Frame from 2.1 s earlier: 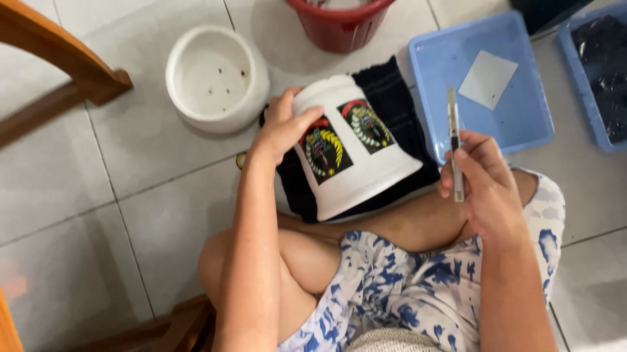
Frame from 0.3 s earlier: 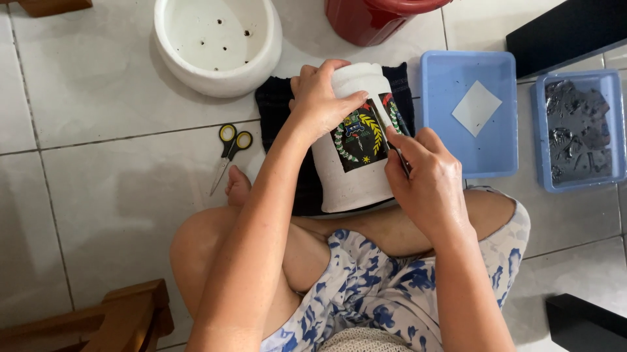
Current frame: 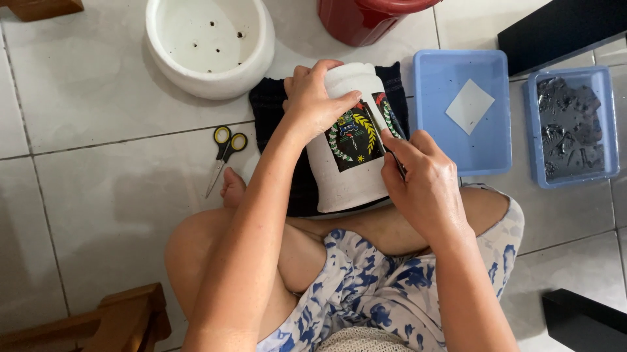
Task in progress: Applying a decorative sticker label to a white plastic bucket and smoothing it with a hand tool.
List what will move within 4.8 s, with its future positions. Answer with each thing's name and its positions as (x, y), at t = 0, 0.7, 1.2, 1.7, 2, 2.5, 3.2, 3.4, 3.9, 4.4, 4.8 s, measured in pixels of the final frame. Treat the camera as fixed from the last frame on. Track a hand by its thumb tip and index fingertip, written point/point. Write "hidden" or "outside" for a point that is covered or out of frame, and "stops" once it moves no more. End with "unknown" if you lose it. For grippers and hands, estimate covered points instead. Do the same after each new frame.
white plastic pot with emblem stickers: (355, 139) (357, 139) (358, 138) (359, 136) (359, 139) (361, 138) (363, 142) (362, 142) (350, 137) (349, 140) (335, 147)
slim metal utility knife: (391, 149) (394, 152) (395, 160) (401, 170) (406, 181) (415, 191) (456, 163) (446, 157) (441, 153) (440, 147) (452, 143)
left hand: (360, 94)/(343, 70) (359, 94)/(341, 69) (359, 93)/(343, 69) (359, 93)/(342, 69) (360, 94)/(342, 68) (359, 93)/(341, 67) (393, 153)/(389, 71) (390, 138)/(381, 69) (342, 67)/(336, 70) (328, 67)/(322, 64) (301, 43)/(297, 25)
right hand: (393, 156)/(385, 132) (400, 167)/(391, 145) (406, 174)/(395, 153) (410, 189)/(399, 166) (414, 198)/(404, 173) (429, 210)/(413, 183) (461, 173)/(459, 153) (452, 169)/(448, 146) (448, 164)/(444, 141) (445, 159)/(441, 137) (459, 146)/(450, 129)

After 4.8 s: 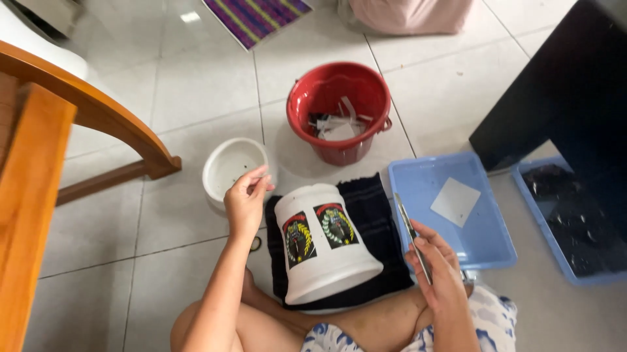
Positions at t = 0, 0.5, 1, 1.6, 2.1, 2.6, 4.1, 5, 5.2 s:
slim metal utility knife: (412, 236) (437, 229) (435, 228) (444, 229) (449, 229) (449, 227) (457, 228) (360, 222) (360, 222)
left hand: (268, 176)/(267, 166) (329, 38)/(335, 42) (350, 94)/(341, 106) (343, 108)/(345, 113) (351, 83)/(364, 103) (353, 110)/(350, 118) (365, 231)/(364, 228) (316, 231)/(292, 191) (321, 234)/(291, 190)
right hand: (417, 238)/(411, 223) (441, 231)/(434, 214) (440, 231)/(433, 216) (449, 232)/(445, 214) (451, 232)/(452, 216) (452, 231)/(452, 215) (460, 235)/(461, 218) (345, 242)/(362, 227) (342, 245)/(361, 230)

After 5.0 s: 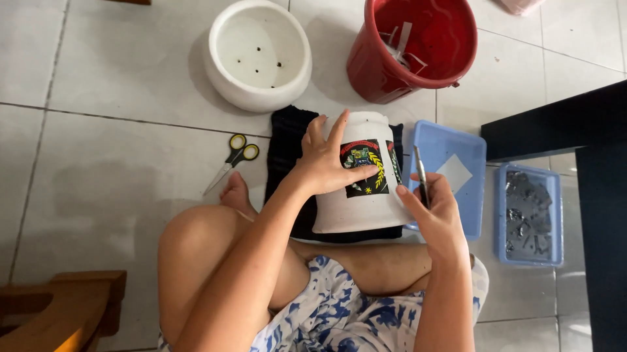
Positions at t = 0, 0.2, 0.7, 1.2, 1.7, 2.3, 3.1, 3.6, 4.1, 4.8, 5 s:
white plastic pot with emblem stickers: (360, 174) (359, 175) (358, 175) (358, 176) (375, 185) (377, 161) (378, 158) (381, 162) (374, 162) (389, 139) (398, 150)
slim metal utility knife: (421, 176) (415, 175) (414, 173) (445, 244) (486, 179) (471, 124) (437, 222) (444, 212) (438, 132) (445, 120) (459, 140)
left hand: (377, 171)/(345, 112) (377, 175)/(344, 110) (375, 176)/(344, 110) (349, 116)/(340, 113) (331, 160)/(316, 189) (343, 173)/(325, 188) (393, 186)/(407, 166) (348, 147)/(326, 116) (340, 141)/(328, 140) (356, 193)/(353, 192) (372, 234)/(359, 234)
right hand: (400, 192)/(415, 181) (389, 192)/(405, 182) (386, 189)/(402, 182) (441, 226)/(417, 227) (470, 166)/(457, 163) (451, 121)/(438, 123) (430, 223)/(433, 217) (432, 209)/(428, 207) (415, 141)/(424, 143) (418, 150)/(431, 134) (427, 167)/(433, 151)

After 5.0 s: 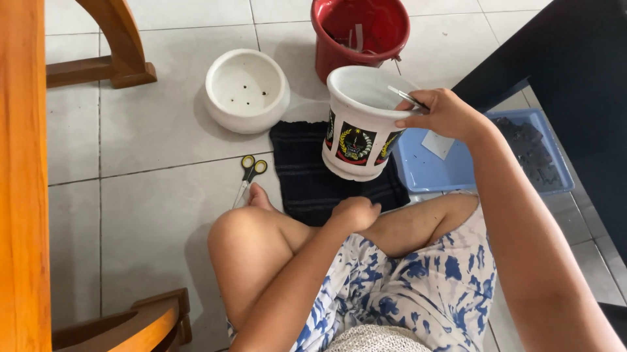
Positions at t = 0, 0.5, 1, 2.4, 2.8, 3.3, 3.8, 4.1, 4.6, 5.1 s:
slim metal utility knife: (409, 99) (412, 91) (411, 88) (406, 86) (406, 86) (406, 86) (403, 83) stops
left hand: (378, 206)/(369, 211) (365, 179)/(382, 143) (375, 183)/(376, 181) (349, 153)/(372, 136) (350, 151)/(372, 134) (356, 151)/(371, 136) (364, 162)/(347, 175) (362, 160)/(346, 174) (359, 167)/(345, 173) (350, 176)/(342, 173)
right hand: (394, 127)/(395, 115) (395, 122)/(397, 107) (395, 114)/(395, 103) (390, 111)/(390, 102) stops

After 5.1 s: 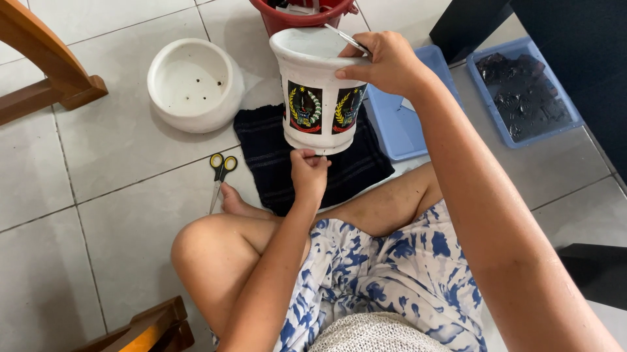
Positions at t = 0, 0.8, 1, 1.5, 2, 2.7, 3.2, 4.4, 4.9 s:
white plastic pot with emblem stickers: (319, 90) (321, 89) (320, 88) (321, 89) (324, 103) (319, 128) stops
slim metal utility knife: (351, 41) (350, 32) (350, 32) (351, 34) (340, 105) (424, 108) (413, 98) (427, 88) (429, 90)
left hand: (324, 157)/(314, 155) (319, 151)/(325, 159) (315, 150)/(317, 157) (319, 147)/(318, 153) (234, 156)/(228, 159) (230, 155)/(233, 158) (239, 91)/(242, 95) outside outside
right hand: (342, 75)/(344, 66) (340, 67)/(345, 56) (340, 66)/(345, 56) (341, 66)/(346, 57) (332, 134)/(341, 112) (399, 96)/(391, 106) (400, 84)/(388, 94) (415, 75)/(404, 86) (418, 75)/(405, 85)

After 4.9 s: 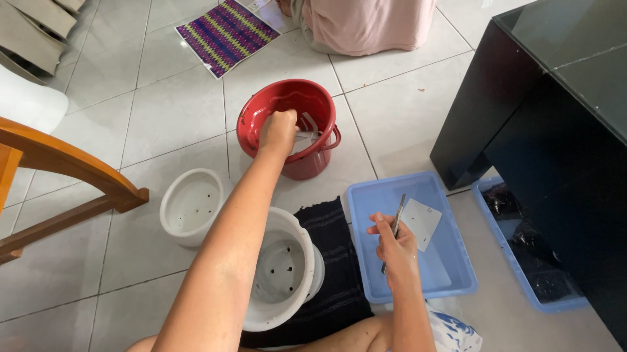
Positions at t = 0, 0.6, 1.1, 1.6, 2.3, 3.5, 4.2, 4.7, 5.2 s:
slim metal utility knife: (395, 230) (438, 235) (442, 248) (432, 244) (427, 247) (431, 248) (430, 249) stops
left hand: (288, 129)/(290, 108) (393, 214)/(414, 191) (414, 273)/(407, 241) (409, 257)/(397, 225) (386, 240)/(382, 221) (415, 242)/(413, 216) (392, 263)/(394, 266) (388, 267)/(403, 238) (397, 268)/(402, 242)
right hand: (379, 215)/(371, 221) (434, 212)/(421, 216) (446, 224)/(427, 227) (430, 221)/(416, 225) (427, 221)/(415, 223) (428, 222)/(418, 224) (427, 223)/(416, 224) stops

